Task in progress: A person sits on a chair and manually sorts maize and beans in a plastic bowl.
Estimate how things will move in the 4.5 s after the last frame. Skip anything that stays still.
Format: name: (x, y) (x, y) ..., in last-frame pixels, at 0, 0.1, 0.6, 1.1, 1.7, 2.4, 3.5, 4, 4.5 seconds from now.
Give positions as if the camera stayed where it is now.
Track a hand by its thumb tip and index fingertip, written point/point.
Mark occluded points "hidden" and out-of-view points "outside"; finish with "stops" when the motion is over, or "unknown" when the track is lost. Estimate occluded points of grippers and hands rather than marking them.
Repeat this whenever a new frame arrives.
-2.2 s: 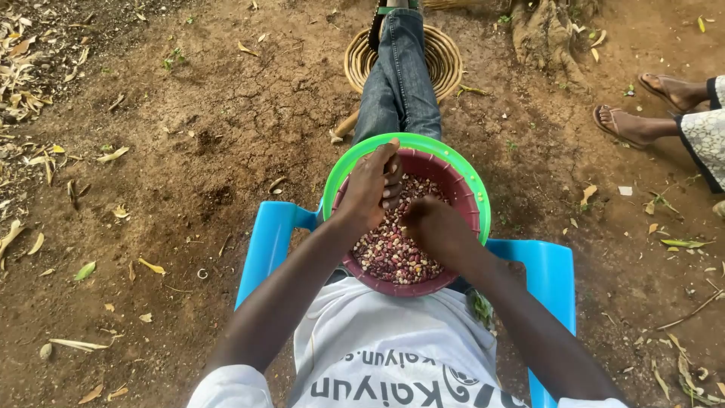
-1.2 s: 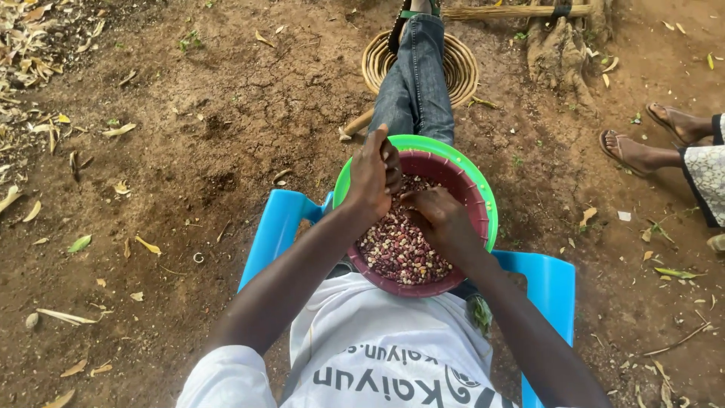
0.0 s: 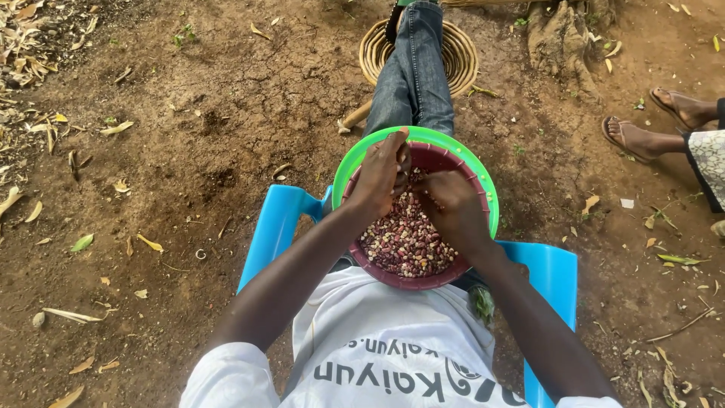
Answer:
left hand: (406, 129)/(403, 160) (410, 140)/(411, 164) (397, 129)/(399, 161) (410, 135)/(407, 165) (415, 138)/(410, 168) (424, 147)/(422, 176) (436, 150)/(430, 180) (412, 133)/(406, 159) (421, 143)/(415, 164)
right hand: (413, 192)/(415, 187) (432, 181)/(432, 174) (409, 248)/(401, 247) (414, 226)/(412, 226) (425, 215)/(424, 209) (439, 228)/(432, 224) (436, 224)/(428, 218) (387, 238)/(381, 232) (389, 237)/(396, 234)

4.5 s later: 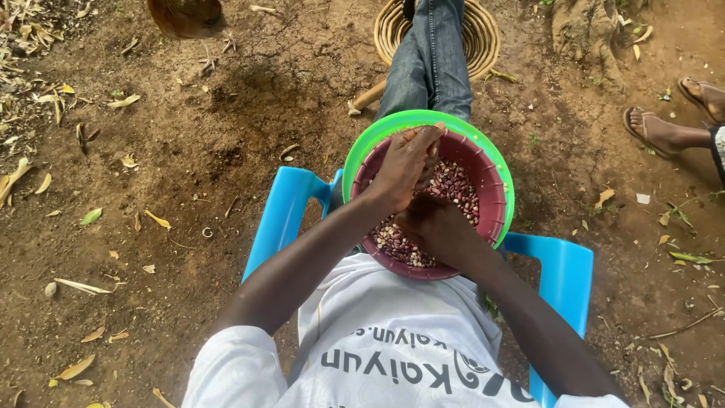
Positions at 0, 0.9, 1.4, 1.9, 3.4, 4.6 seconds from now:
left hand: (442, 130)/(434, 152) (444, 132)/(435, 153) (443, 131)/(435, 151) (442, 131)/(434, 150) (447, 138)/(434, 166) (449, 136)/(449, 177)
right hand: (400, 225)/(408, 223) (438, 232)/(434, 230) (431, 233)/(429, 226) (419, 203)/(422, 210) (441, 214)/(444, 214) (460, 191)/(457, 181)

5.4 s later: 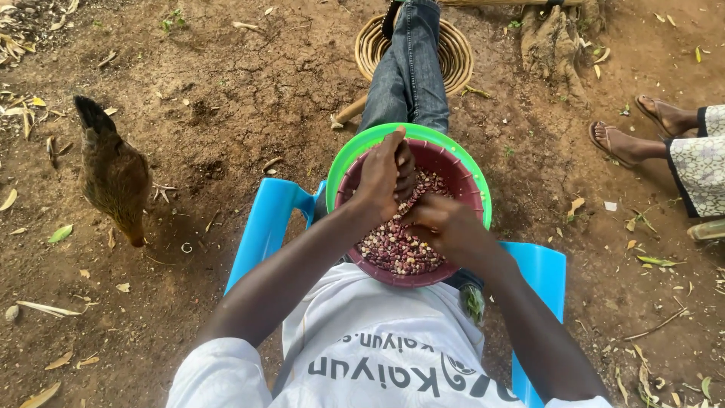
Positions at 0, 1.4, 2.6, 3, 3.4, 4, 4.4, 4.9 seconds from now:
left hand: (404, 129)/(401, 162) (435, 144)/(430, 187) (414, 131)/(410, 167) (414, 144)/(423, 177) (393, 128)/(397, 160) (410, 131)/(408, 164) (405, 136)/(411, 166) (423, 148)/(432, 188)
right hand: (401, 231)/(402, 222) (430, 189)/(431, 168) (406, 199)/(407, 213) (434, 184)/(434, 174) (411, 209)/(410, 203) (401, 216)/(401, 216) (429, 192)/(426, 184) (426, 190)/(425, 178)

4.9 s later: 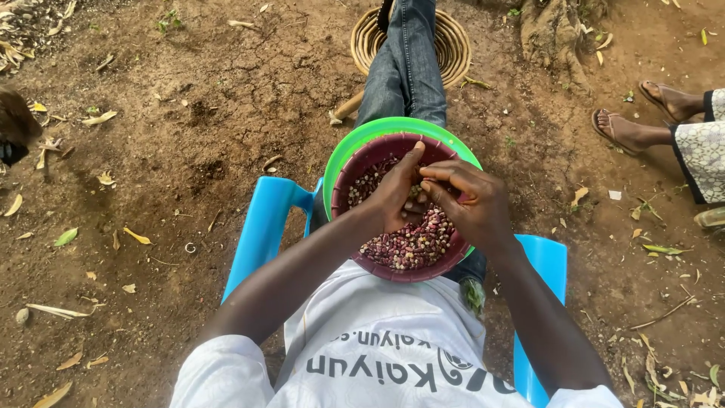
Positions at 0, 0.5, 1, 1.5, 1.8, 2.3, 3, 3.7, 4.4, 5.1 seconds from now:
left hand: (420, 142)/(430, 183) (390, 114)/(390, 154) (402, 122)/(399, 159) (410, 126)/(403, 161) (411, 127)/(403, 160) (424, 134)/(424, 179) (400, 122)/(398, 158) (419, 140)/(425, 179) (397, 120)/(391, 157) (406, 123)/(398, 159)
right hand: (423, 185)/(422, 173) (407, 210)/(397, 204) (375, 241)/(370, 236) (371, 237)/(375, 236) (379, 226)/(386, 223) (417, 180)/(419, 164) (385, 234)/(387, 231) (419, 183)/(415, 177) (409, 238)/(408, 232) (418, 232)/(417, 229)

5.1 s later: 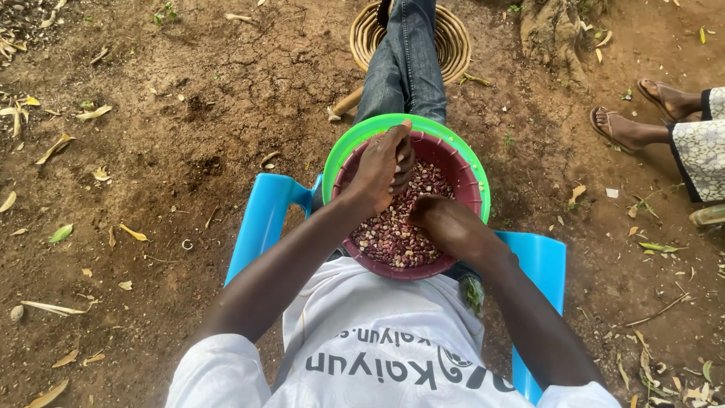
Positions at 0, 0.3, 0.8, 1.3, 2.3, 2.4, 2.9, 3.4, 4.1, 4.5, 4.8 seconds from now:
handful of pale maize kernels: hidden hidden hidden (405, 180) (407, 179) (405, 182) (415, 197) (410, 190) hidden hidden hidden
left hand: (408, 120)/(399, 157) (410, 124)/(400, 158) (411, 124)/(401, 159) (413, 141)/(411, 170) (403, 125)/(418, 167) (399, 127)/(419, 166) (407, 133)/(436, 171) (406, 142)/(428, 169) (399, 123)/(401, 158) (419, 142)/(417, 174) (418, 138)/(413, 171)
right hand: (418, 231)/(417, 227) (415, 218)/(416, 218) (415, 229)/(414, 234) (435, 197)/(434, 191) (430, 193)/(428, 188) (431, 187)/(433, 180) (424, 188)/(420, 182) (432, 179)/(432, 178) (400, 215)/(396, 215) (433, 171)/(432, 164) (424, 172)/(425, 149)

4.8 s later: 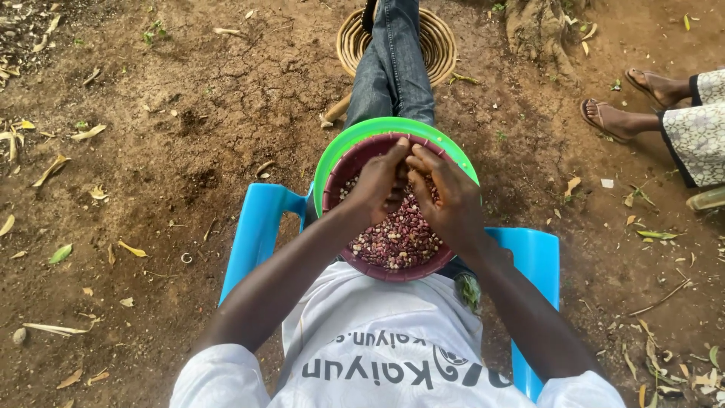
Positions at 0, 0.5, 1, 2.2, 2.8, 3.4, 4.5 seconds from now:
handful of pale maize kernels: hidden hidden hidden (419, 183) (447, 164) (473, 146) hidden
left hand: (405, 140)/(402, 173) (390, 125)/(386, 156) (397, 132)/(389, 159) (412, 152)/(410, 177) (438, 172)/(432, 176) (437, 165)/(436, 161) (376, 287)/(375, 257)
right hand: (412, 173)/(411, 151) (396, 194)/(393, 186) (397, 225)/(389, 223) (400, 180)/(405, 157) (420, 174)/(391, 167) (522, 122)/(471, 120) (392, 248)/(398, 254)

